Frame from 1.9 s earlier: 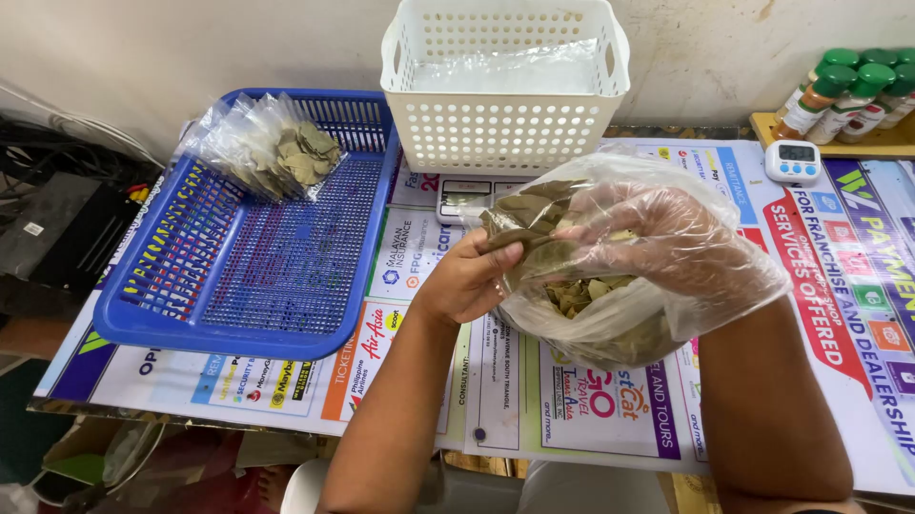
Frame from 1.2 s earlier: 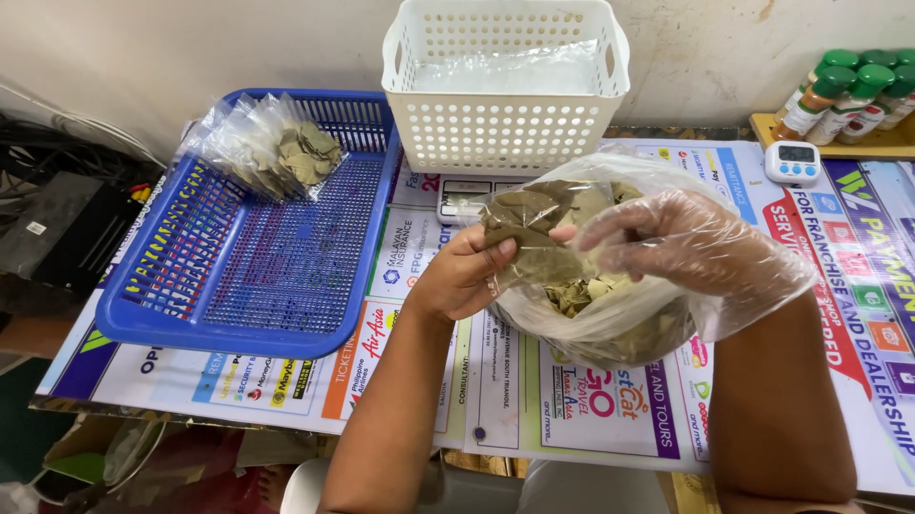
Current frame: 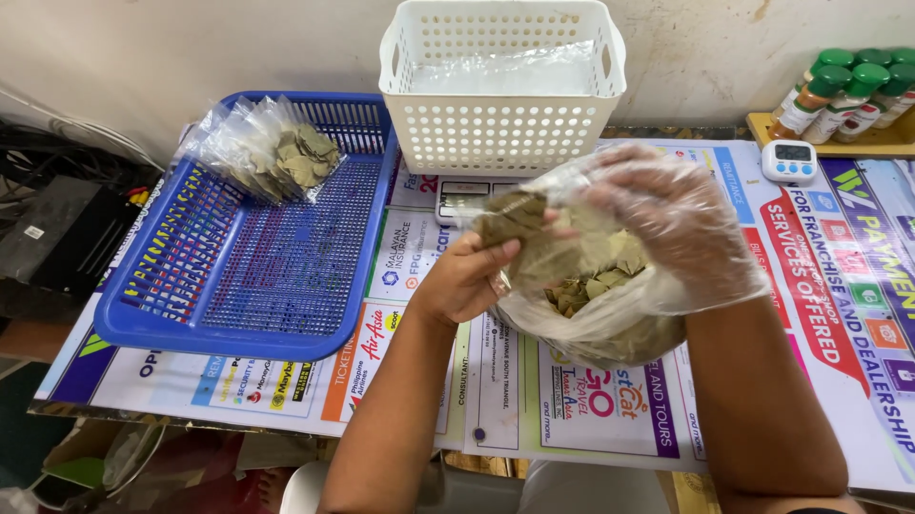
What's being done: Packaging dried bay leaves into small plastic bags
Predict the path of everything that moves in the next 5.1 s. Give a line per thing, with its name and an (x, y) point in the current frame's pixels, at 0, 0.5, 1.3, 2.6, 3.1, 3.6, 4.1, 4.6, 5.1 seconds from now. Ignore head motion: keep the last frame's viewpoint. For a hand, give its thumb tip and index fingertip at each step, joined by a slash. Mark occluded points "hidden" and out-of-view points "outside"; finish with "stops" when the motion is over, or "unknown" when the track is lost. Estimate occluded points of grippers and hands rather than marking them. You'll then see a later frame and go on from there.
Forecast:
small clear plastic bag of bay leaves: (540, 231) (521, 222) (527, 222) (535, 218) (529, 214) (559, 251) (470, 233) (296, 133) (302, 142)
large dried bay leaf: hidden hidden (645, 178) (593, 201) (548, 219) hidden hidden hidden hidden
left hand: (525, 245)/(551, 214) (495, 231)/(525, 201) (503, 239)/(539, 207) (508, 240)/(532, 200) (499, 232)/(525, 197) (548, 277)/(532, 194) (453, 249)/(469, 218) (298, 144)/(282, 141) (293, 162)/(296, 149)
right hand: (574, 189)/(574, 194) (619, 216)/(547, 210) (664, 174)/(677, 123) (633, 186)/(646, 197) (640, 171)/(608, 177) (629, 267)/(633, 253) (666, 241)/(654, 248) (782, 185)/(770, 190) (721, 209)/(728, 193)

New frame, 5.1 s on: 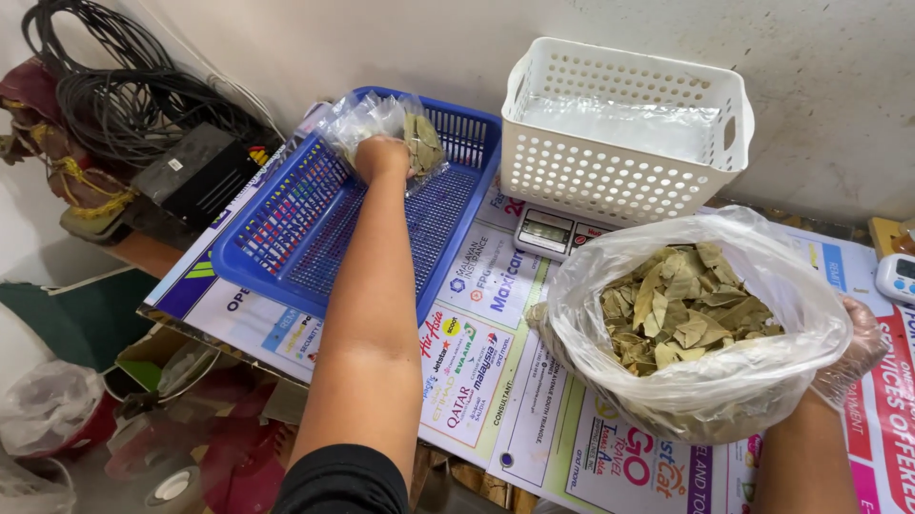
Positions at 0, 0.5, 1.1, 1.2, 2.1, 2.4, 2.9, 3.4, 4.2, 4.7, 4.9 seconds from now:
small clear plastic bag: hidden hidden hidden hidden hidden (653, 133) (730, 81) (730, 210) (703, 246) (685, 243) (684, 250)
left hand: (400, 155)/(406, 144) (395, 129)/(383, 72) (417, 174)/(427, 155) (419, 168)/(433, 157) (641, 129)/(621, 125) (649, 158)/(618, 134) (698, 54)/(711, 25) (676, 214)/(669, 193) (660, 259)/(655, 250) (643, 253)/(670, 202) (643, 248)/(654, 215)
right hand: (817, 308)/(831, 294) (817, 304)/(826, 292) (807, 305)/(817, 292) (804, 304)/(813, 292) (793, 296)/(789, 294) (792, 288)/(784, 286) (801, 288)/(790, 285) (781, 304)/(786, 289) (724, 287)/(752, 249) (760, 278)/(761, 262) (745, 301)/(714, 251)

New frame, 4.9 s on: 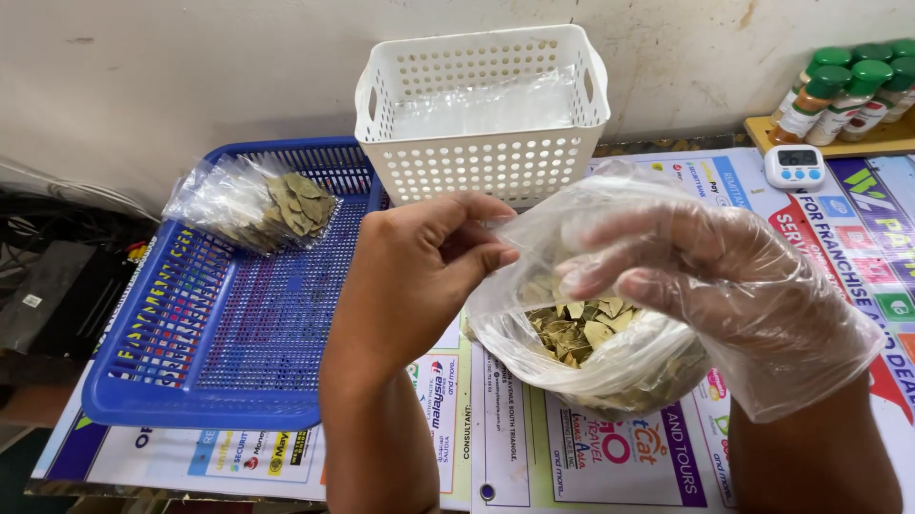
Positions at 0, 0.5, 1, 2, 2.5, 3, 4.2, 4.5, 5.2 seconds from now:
small clear plastic bag: (550, 246) (574, 227) (507, 249) (511, 259) (556, 264) (562, 257) (538, 254) (538, 252) (564, 265)
bunch of dried bay leaves: hidden hidden hidden (614, 211) (617, 191) (602, 217) (533, 251) (529, 252) hidden
left hand: (514, 254)/(512, 215) (584, 349)/(612, 157) (511, 302)/(471, 136) (508, 324)/(491, 157) (559, 337)/(556, 166) (561, 337)/(561, 174) (541, 319)/(528, 157) (537, 318)/(523, 157) (520, 323)/(571, 174)
right hand: (621, 285)/(577, 240) (644, 218)/(628, 234) (656, 234)/(643, 235) (621, 224)/(601, 211) (624, 208)/(631, 179) (652, 161)/(660, 154) (636, 251)/(601, 211) (630, 252)/(617, 245) (632, 248)/(606, 235)

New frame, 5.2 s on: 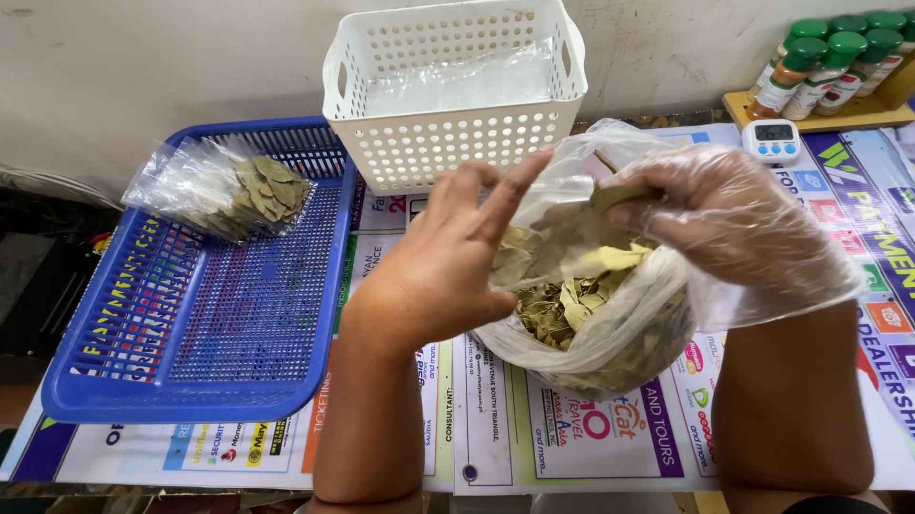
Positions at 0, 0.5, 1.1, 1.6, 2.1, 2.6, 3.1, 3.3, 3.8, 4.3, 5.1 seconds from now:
small clear plastic bag: (543, 240) (547, 235) (512, 222) (505, 222) (515, 229) (539, 234) (560, 222) (564, 168) (562, 191) (550, 199) (563, 208)
bunch of dried bay leaves: (600, 211) (575, 221) (518, 215) (505, 218) (512, 224) hidden hidden hidden hidden hidden hidden
bunch of green and yellowish bay leaves: hidden hidden hidden (608, 240) (641, 171) (621, 157) (593, 200) (612, 178) (615, 162) (579, 192) (589, 192)
left hand: (501, 301)/(549, 145) (511, 298)/(563, 151) (492, 284)/(506, 118) (481, 281)/(507, 130) (482, 290)/(512, 136) (523, 288)/(531, 114) (532, 279)/(571, 117) (568, 233)/(430, 46) (531, 205)/(572, 163) (534, 204)/(560, 200) (558, 237)/(578, 228)
right hand: (611, 222)/(586, 209) (611, 222)/(590, 222) (634, 180)/(630, 179) (624, 250)/(606, 250) (644, 170)/(642, 148) (624, 172)/(680, 216) (585, 197)/(589, 183) (636, 159)/(669, 160) (645, 164)/(653, 147) (632, 188)/(595, 173) (623, 159)/(605, 140)

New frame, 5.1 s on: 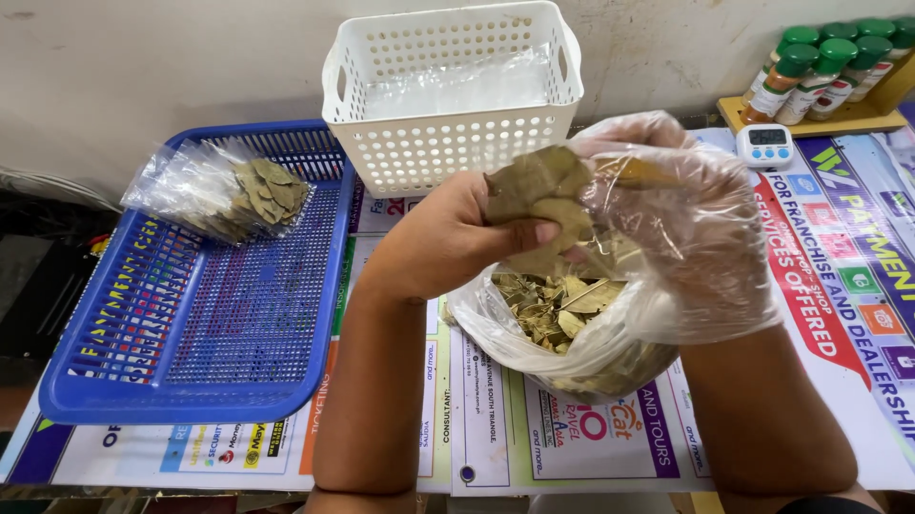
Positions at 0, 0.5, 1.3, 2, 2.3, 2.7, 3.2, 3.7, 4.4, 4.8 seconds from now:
small clear plastic bag: (560, 208) (530, 173) (546, 175) (542, 238) (524, 233) (519, 231) (529, 237) (532, 245) stops
bunch of green and yellowish bay leaves: (586, 193) (566, 187) (572, 200) hidden hidden hidden hidden hidden hidden hidden
left hand: (556, 237)/(575, 228) (520, 195)/(547, 179) (530, 186)/(563, 176) (505, 249)/(530, 235) (518, 250)/(543, 236) (514, 241)/(543, 223) (517, 247)/(546, 235) (521, 257)/(551, 247) (525, 261)/(549, 252) (530, 262)/(555, 259)
right hand: (619, 160)/(602, 142) (650, 182)/(622, 173) (635, 201)/(640, 192) (573, 208)/(577, 198) (541, 217)/(541, 207) (571, 204)/(579, 178) (557, 246)/(565, 237) (553, 261)/(556, 258) (568, 227)/(555, 232) (556, 250)/(553, 236)

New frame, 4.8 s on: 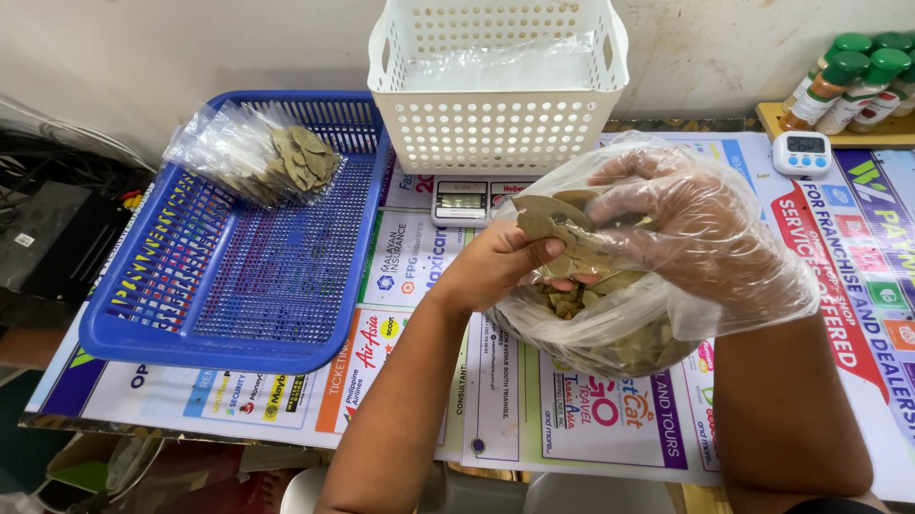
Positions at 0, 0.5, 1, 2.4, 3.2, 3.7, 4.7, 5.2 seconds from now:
small clear plastic bag: (572, 237) (580, 234) (580, 244) (544, 216) (547, 215) (552, 215) (556, 211) (348, 158)
small bunch of dried bay leaves: hidden hidden hidden (699, 158) (660, 124) (614, 184) hidden hidden
left hand: (564, 247)/(589, 248) (533, 229)/(571, 241) (548, 240)/(577, 237) (524, 219)/(564, 204) (525, 221)/(558, 213) (524, 224)/(562, 201) (497, 213)/(481, 140) (318, 195)/(317, 175)
right hand: (593, 237)/(590, 224) (601, 179)/(609, 176) (610, 193)/(619, 185) (715, 151)/(721, 126) (664, 145)/(695, 135) (629, 191)/(643, 180) (618, 204)/(616, 186) (472, 356)/(454, 337)

